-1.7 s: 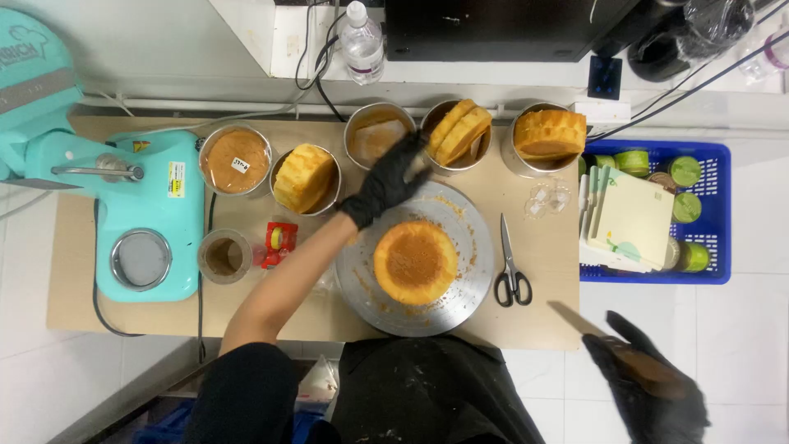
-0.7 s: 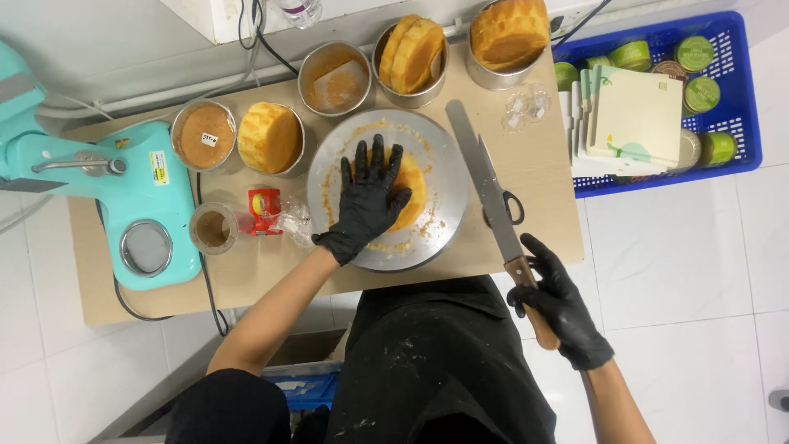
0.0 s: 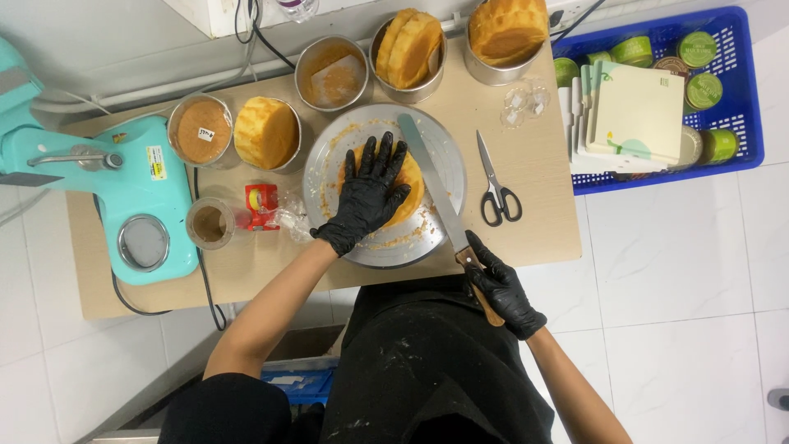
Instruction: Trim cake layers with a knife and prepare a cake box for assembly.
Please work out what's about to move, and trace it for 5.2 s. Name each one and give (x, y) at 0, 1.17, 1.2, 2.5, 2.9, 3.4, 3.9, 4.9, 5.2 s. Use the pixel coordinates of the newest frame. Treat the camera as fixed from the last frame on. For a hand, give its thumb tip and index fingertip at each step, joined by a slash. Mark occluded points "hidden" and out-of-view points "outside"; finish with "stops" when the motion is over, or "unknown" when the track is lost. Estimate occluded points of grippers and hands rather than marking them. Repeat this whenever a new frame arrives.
long serrated knife with wooden handle: (449, 220) (426, 211) (428, 212) (430, 229) (428, 232) (436, 232) (433, 240) (399, 235) (385, 269)
round metal cake turntable: (383, 185) (386, 182) (388, 184) (380, 189) (389, 184) (391, 186) (385, 192) (375, 206) (375, 206)
left hand: (407, 185)/(406, 149) (410, 185)/(392, 148) (411, 187)/(394, 149) (411, 181)/(401, 136) (403, 162)/(386, 124) (388, 169)/(343, 136) (327, 192)/(322, 176) (336, 234)/(331, 217) (327, 218)/(341, 202)
right hand: (467, 263)/(469, 230) (447, 253)/(447, 221) (446, 249)/(447, 217) (467, 270)/(463, 244) (466, 280)/(456, 249) (483, 283)/(473, 252) (476, 286)/(464, 257) (453, 276)/(428, 240) (452, 301)/(429, 283)

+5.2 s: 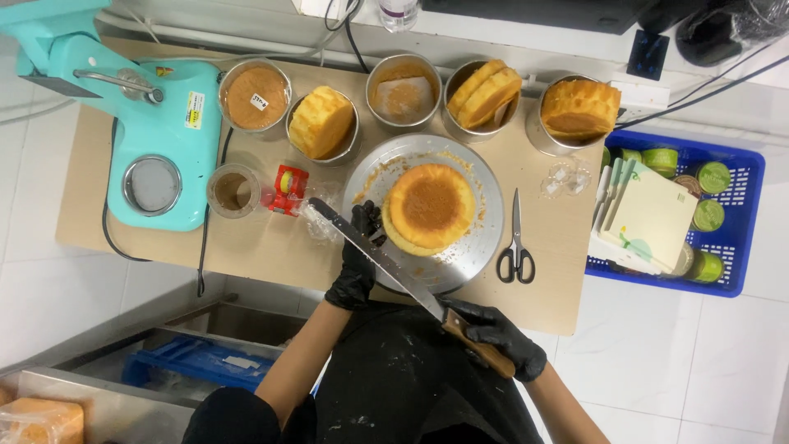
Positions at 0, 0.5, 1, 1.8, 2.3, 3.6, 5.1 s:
long serrated knife with wooden handle: (407, 284) (494, 250) (489, 261) (512, 235) (523, 244) (529, 177) (411, 232)
round sponge cake with browned top: (429, 207) (424, 222) (421, 233) (412, 72) (393, 91) stops
round golden sponge cake: (255, 96) (255, 96) (255, 96) (255, 96) (255, 96) (424, 224) (427, 221)
round metal cake tin: (255, 97) (255, 97) (255, 97) (255, 97) (255, 97) (427, 209) (427, 221)
clear plastic wrap with label: (258, 100) (258, 100) (258, 100) (258, 100) (258, 100) (417, 231) (377, 270)
left hand: (358, 217)/(371, 205) (408, 224)/(402, 210) (411, 229)/(407, 212) (416, 85)/(404, 54) (421, 100)/(369, 46) (381, 228)/(373, 226) (389, 240)/(387, 236)
right hand: (468, 333)/(444, 309) (522, 316)/(513, 277) (514, 344)/(510, 307) (512, 333)/(528, 297) (518, 333)/(539, 293) (484, 247)/(498, 235) (449, 317)/(439, 283)

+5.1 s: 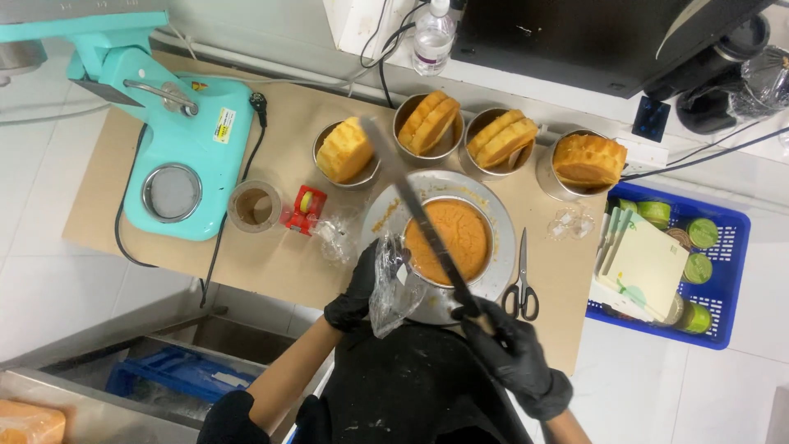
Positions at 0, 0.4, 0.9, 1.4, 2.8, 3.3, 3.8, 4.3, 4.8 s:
long serrated knife with wooden handle: (438, 247) (547, 232) (607, 278) (596, 238) (522, 201) (519, 222) (528, 212) (535, 229) (527, 218)
clear plastic wrap with label: (393, 284) (368, 304) (333, 233) stops
left hand: (404, 257)/(401, 253) (351, 288)/(369, 267) (348, 287)/(350, 249) (470, 268)/(472, 209) (457, 268)/(476, 230) (475, 259)/(477, 214) (466, 268)/(479, 230) (478, 256)/(478, 213) (472, 223)/(451, 193)
right hand: (469, 330)/(462, 297) (540, 320)/(544, 280) (636, 351)/(623, 295) (730, 254)/(734, 232) (525, 168)/(529, 146) (518, 191)/(516, 176) (515, 187)/(522, 177) (535, 204)/(533, 189) (532, 205)/(528, 193)

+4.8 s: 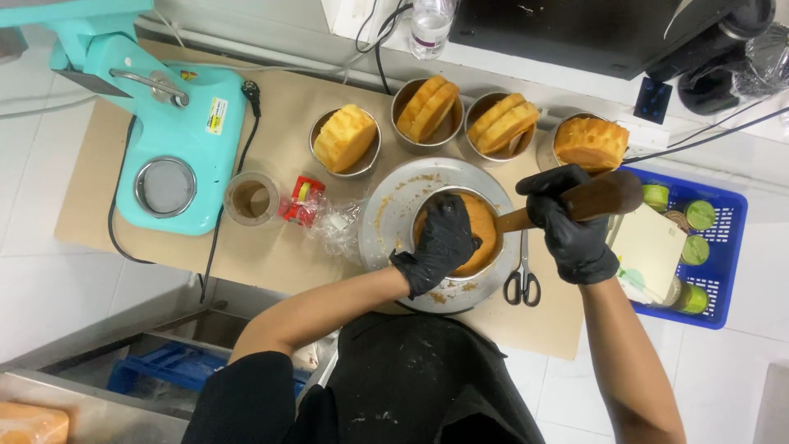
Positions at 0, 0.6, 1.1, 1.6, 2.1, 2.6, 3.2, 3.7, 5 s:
long serrated knife with wooden handle: (536, 215) (539, 224) (554, 205) (535, 223) (538, 222) (539, 231) (548, 237) (549, 245) (483, 217)
round golden sponge cake: (456, 232) (458, 229) (461, 242) (461, 234) (459, 241) (461, 243) (459, 252) (463, 244) hidden
round metal cake tin: (456, 232) (458, 229) (461, 242) (461, 234) (459, 241) (461, 243) (459, 252) (462, 244) (444, 238)
left hand: (476, 217)/(455, 187) (485, 240)/(484, 197) (487, 271)/(497, 224) (489, 256)/(488, 211) (475, 246)/(474, 208) (482, 250)/(485, 227) (483, 257)/(477, 214) (492, 267)/(492, 224) (442, 232)/(413, 197)
right hand: (541, 201)/(537, 189) (532, 202)/(534, 189) (534, 183)/(538, 175) (519, 207)/(518, 207) (527, 200)/(538, 192) (536, 213)/(541, 202) (547, 214)/(557, 202) (540, 224)/(551, 223) (455, 237)/(481, 223)

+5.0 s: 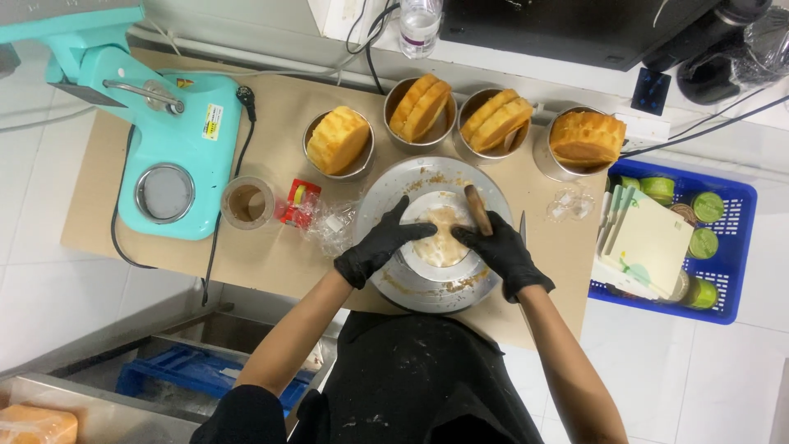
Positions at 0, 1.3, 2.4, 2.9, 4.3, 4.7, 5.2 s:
long serrated knife with wooden handle: (478, 212) (566, 219) (617, 314) (499, 276) (475, 260) (464, 260) (462, 260)
round golden sponge cake: hidden (445, 248) (445, 248) (445, 248) (448, 234) (458, 227) (452, 231)
round metal cake tin: (440, 234) (438, 193) (280, 102) stops
round metal cake turntable: (433, 234) (433, 234) (433, 234) (433, 234) (440, 234) (449, 230) (440, 230)
left hand: (437, 228)/(409, 193) (435, 255)/(438, 215) (255, 136)/(265, 129) (433, 284)/(469, 216) (448, 282)/(465, 209) (468, 271)/(459, 196) (420, 207)/(417, 188)
right hand: (450, 233)/(477, 218) (518, 213)/(525, 192) (670, 393)/(650, 361) (506, 339)/(513, 292) (497, 314)/(496, 273) (482, 314)/(481, 284) (482, 307)/(479, 305)

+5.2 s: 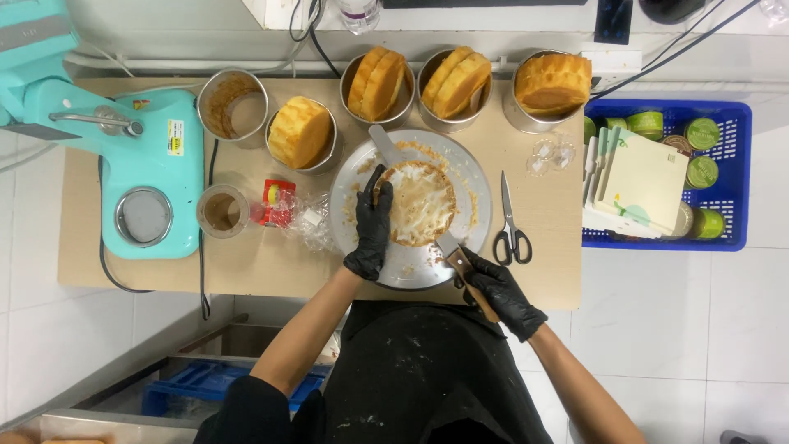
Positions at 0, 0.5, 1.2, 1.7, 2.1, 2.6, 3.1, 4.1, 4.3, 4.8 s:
long serrated knife with wooden handle: (440, 234) (448, 253) (444, 238) (448, 238) (482, 252) (487, 257) (488, 233) (515, 240) (503, 245) (475, 240)
round metal tin base disc: (417, 203) (418, 203) (432, 200) (425, 194) (424, 194) (444, 217) (409, 183) (239, 114) (229, 115) (240, 115)
left hand: (389, 189)/(383, 170) (391, 204)/(371, 186) (409, 198)/(387, 175) (399, 197)/(375, 177) (399, 181)/(379, 155) (406, 229)/(381, 186) (382, 205)/(393, 186) (252, 128)/(234, 128) (254, 100)/(234, 87) (440, 215)/(448, 172)
right hand: (466, 278)/(465, 277) (480, 303)/(474, 281) (468, 284)/(465, 261) (474, 291)/(471, 272) (515, 311)/(508, 288) (516, 306)/(506, 284) (532, 287)/(518, 271) (543, 293)/(539, 276) (521, 300)/(519, 278) (493, 303)/(493, 280)

